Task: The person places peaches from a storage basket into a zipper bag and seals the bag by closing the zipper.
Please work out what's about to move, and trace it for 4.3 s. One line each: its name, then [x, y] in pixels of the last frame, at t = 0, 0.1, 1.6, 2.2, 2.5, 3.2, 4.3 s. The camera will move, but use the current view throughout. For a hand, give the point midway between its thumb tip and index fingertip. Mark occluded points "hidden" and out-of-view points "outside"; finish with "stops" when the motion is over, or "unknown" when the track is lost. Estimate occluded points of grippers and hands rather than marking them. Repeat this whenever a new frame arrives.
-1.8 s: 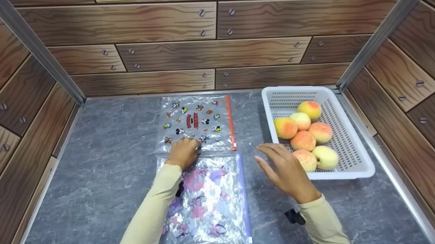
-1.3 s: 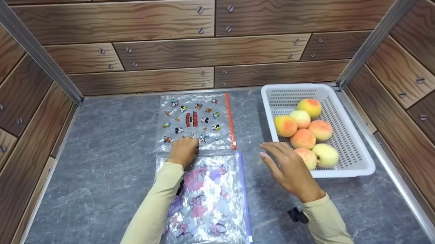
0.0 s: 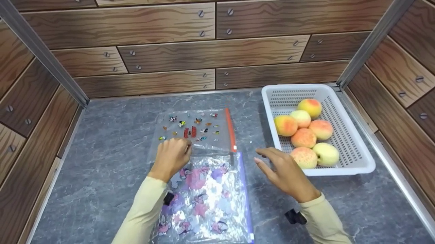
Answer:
clear cartoon-print bag with orange zipper: [194, 132] [194, 137] [193, 172] [192, 176] [194, 176] stops
left hand: [196, 152] [196, 155] [197, 209] [193, 219] [211, 204] [233, 169] [232, 170]
right hand: [260, 158] [259, 159] [240, 171] [237, 173] stops

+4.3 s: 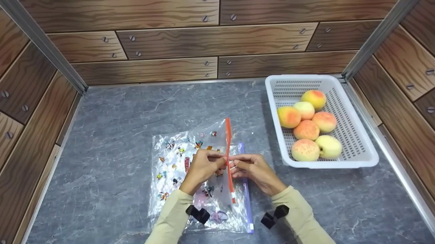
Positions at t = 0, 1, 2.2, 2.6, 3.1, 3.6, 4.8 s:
clear cartoon-print bag with orange zipper: [196, 167] [197, 167] [208, 166] [208, 162] [208, 162] [205, 165] [205, 170]
left hand: [233, 161] [236, 164] [210, 158] [192, 162] [196, 161] [184, 166] [212, 160]
right hand: [237, 163] [236, 164] [255, 156] [264, 155] [259, 154] [261, 155] [247, 159]

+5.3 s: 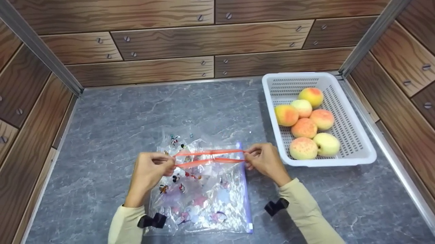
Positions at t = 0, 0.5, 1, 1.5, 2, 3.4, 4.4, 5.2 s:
yellow peach with orange blush: [286, 115] [286, 115] [286, 115] [286, 115] [286, 115] [286, 115] [279, 105] [246, 126]
left hand: [182, 163] [200, 160] [205, 159] [207, 159] stops
right hand: [250, 157] [244, 159] [249, 154] [275, 123] [289, 105] [287, 117] [284, 108] [255, 130]

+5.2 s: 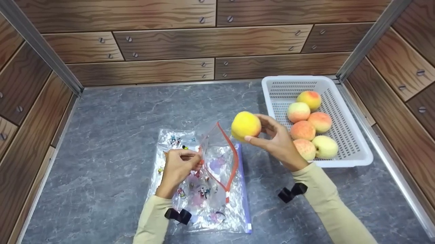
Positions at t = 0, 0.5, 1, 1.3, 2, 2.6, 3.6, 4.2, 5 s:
clear cartoon-print bag with orange zipper: [203, 169] [202, 170] [203, 170] [203, 170] [203, 169] [194, 169] stops
yellow peach with orange blush: [246, 127] [233, 141] [229, 145] [228, 145] [226, 150] [218, 165] [218, 165] [218, 164] [211, 164]
right hand: [255, 131] [241, 142] [237, 148] [236, 148] [235, 150] [246, 140] [254, 146] [243, 162] [241, 159]

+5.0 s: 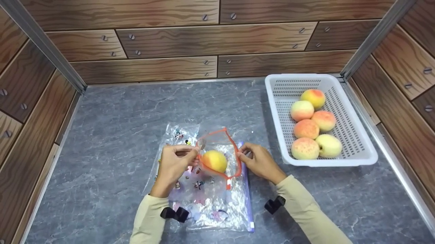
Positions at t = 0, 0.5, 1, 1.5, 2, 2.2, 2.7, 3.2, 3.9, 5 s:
clear cartoon-print bag with orange zipper: [198, 165] [204, 164] [205, 163] [207, 163] stops
yellow peach with orange blush: [214, 163] [209, 159] [205, 161] [208, 160] stops
pale peach with pink blush: [305, 149] [305, 149] [305, 149] [305, 149] [305, 149] [305, 149] [305, 149] [306, 148] [304, 141] [251, 135]
left hand: [205, 153] [199, 149] [197, 147] [201, 147] stops
right hand: [243, 157] [243, 150] [245, 148] [249, 149] [273, 132] [291, 124] [306, 142] [308, 152] [307, 144] [262, 136]

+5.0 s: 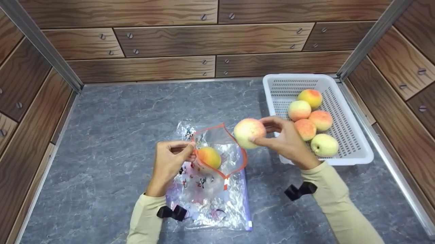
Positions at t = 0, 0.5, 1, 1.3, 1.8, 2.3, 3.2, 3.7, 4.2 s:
clear cartoon-print bag with orange zipper: [207, 163] [207, 163] [206, 163] [204, 160] [196, 155] stops
yellow peach with orange blush: [208, 159] [209, 159] [207, 158] [206, 153] [206, 152] [206, 152] [201, 148] [197, 148] [183, 149]
pale peach with pink blush: [249, 134] [233, 143] [226, 148] [215, 170] [207, 174] [208, 173] [208, 168] [207, 166] [192, 171]
left hand: [202, 148] [201, 148] [202, 147] [201, 147] [201, 148] [202, 148] [196, 143] [192, 141] [179, 135]
right hand: [260, 135] [243, 145] [234, 149] [235, 142] [247, 136] [242, 161] [242, 165] [242, 156] [242, 142]

